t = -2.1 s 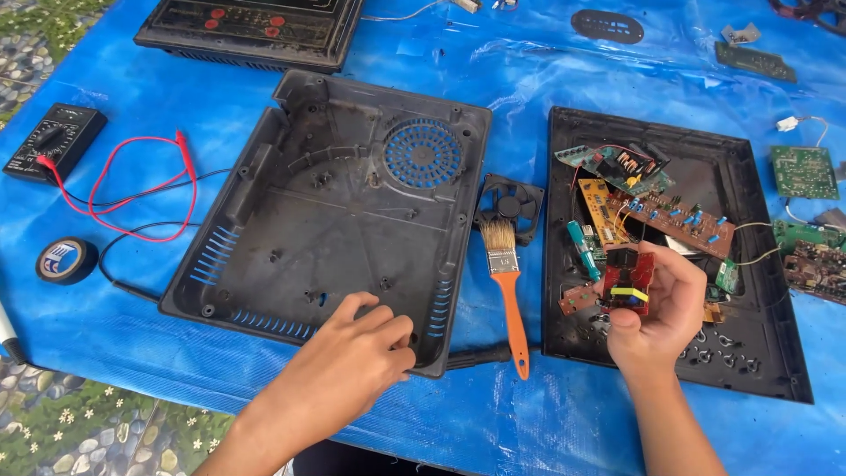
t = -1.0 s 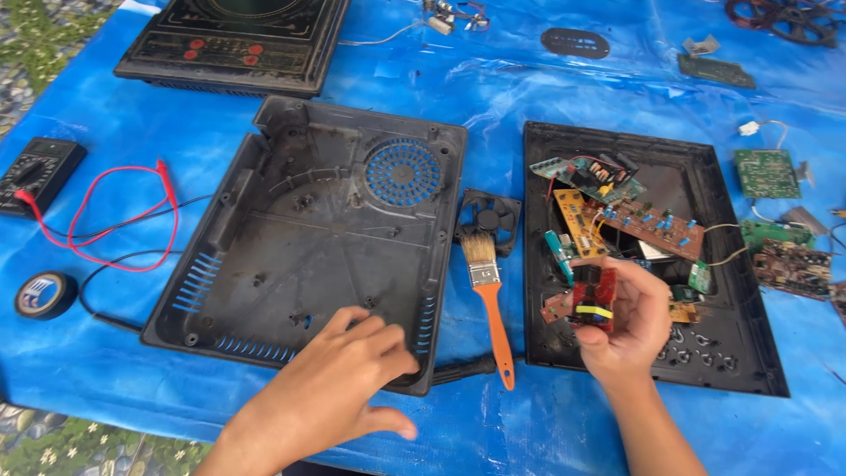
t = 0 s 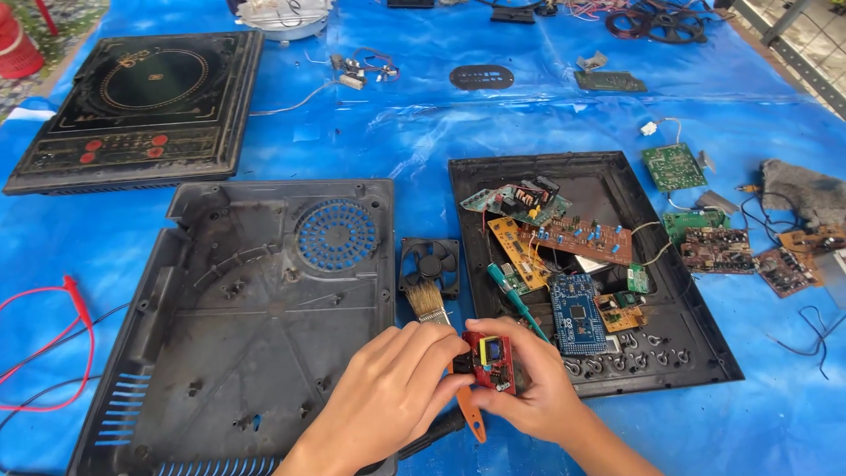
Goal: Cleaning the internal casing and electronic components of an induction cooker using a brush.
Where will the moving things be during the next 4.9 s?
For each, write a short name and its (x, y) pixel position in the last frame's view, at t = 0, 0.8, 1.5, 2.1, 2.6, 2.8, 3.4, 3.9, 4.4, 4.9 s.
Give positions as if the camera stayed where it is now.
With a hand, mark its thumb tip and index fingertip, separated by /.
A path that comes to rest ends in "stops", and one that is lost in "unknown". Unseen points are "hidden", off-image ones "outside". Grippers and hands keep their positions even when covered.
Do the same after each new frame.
small red circuit board with yellow transformer: (490, 361) (499, 367) (494, 366) (500, 361) (497, 360) (507, 365) (486, 336) (490, 349) stops
left hand: (470, 377)/(460, 347) (470, 373)/(473, 350) (454, 383)/(469, 344) (473, 380)/(467, 352) (474, 386)/(464, 355) (477, 390)/(468, 357) (467, 364)/(455, 334) (471, 374)/(459, 345) (471, 371)/(458, 339) (467, 368)/(456, 342)
right hand: (478, 409)/(471, 324) (495, 399)/(492, 334) (507, 404)/(518, 324) (505, 401)/(506, 323) (488, 400)/(495, 328) (498, 407)/(507, 332) (505, 356)/(509, 319) (487, 358)/(490, 328) stops

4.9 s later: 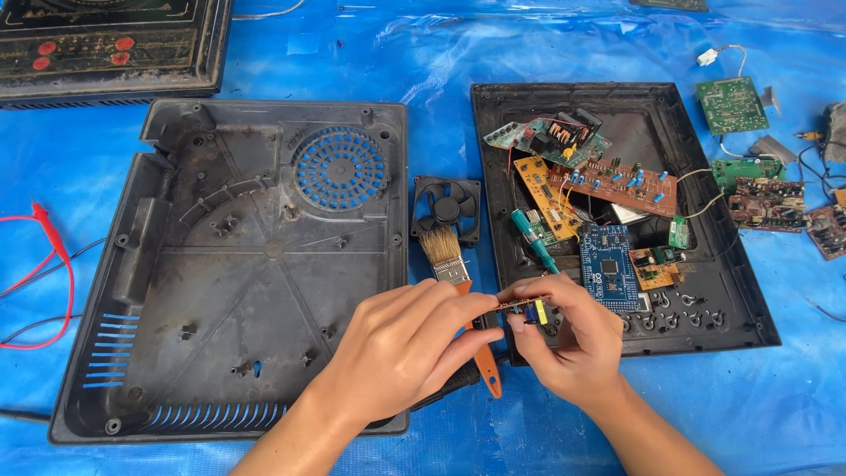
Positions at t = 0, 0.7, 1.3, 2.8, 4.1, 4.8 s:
small red circuit board with yellow transformer: (524, 309) (522, 315) (519, 318) (497, 302) stops
left hand: (499, 337)/(487, 307) (497, 341)/(486, 309) (493, 339)/(479, 308) (484, 325)/(477, 293) (483, 328)/(478, 295) (477, 321)/(477, 291)
right hand: (517, 321)/(522, 293) (516, 321)/(522, 303) (510, 324)/(520, 305) (506, 317)/(510, 297) (505, 320)/(509, 299) (498, 317)/(508, 299)

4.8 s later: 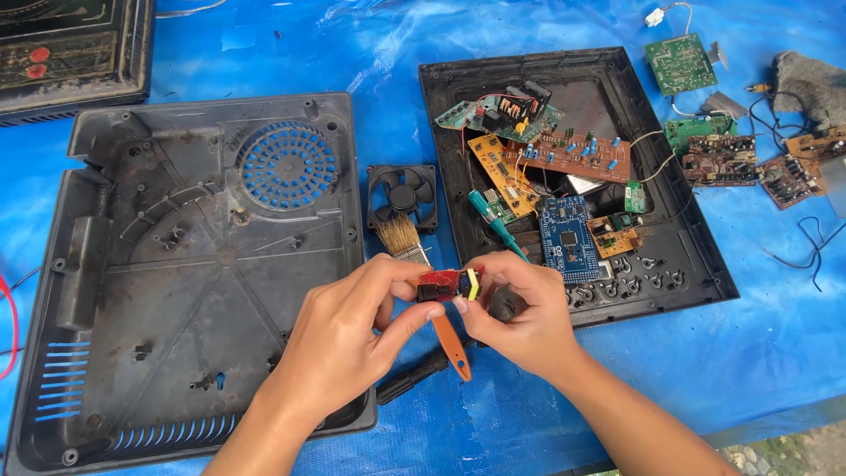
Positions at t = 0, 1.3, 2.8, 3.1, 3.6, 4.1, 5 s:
small red circuit board with yellow transformer: (448, 284) (484, 260) (222, 368) (222, 362) (193, 380) (127, 431) (85, 436)
paintbrush with orange handle: (428, 299) (428, 299) (484, 226) (796, 237) hidden hidden hidden
black screwdriver: (415, 374) (415, 374) (415, 374) (415, 374) (415, 375) (522, 308) (71, 469)
left hand: (431, 308)/(428, 278) (81, 318)/(24, 318) (198, 365)/(207, 353) (195, 392)/(191, 366) (177, 409)/(175, 373) (87, 436)/(107, 388) (115, 415)/(78, 406)
right hand: (456, 301)/(464, 282) (464, 291)/(499, 228) (500, 259)/(496, 226) (785, 254)/(802, 244) (429, 383)/(416, 360) (517, 309)/(556, 261) outside/(54, 459)

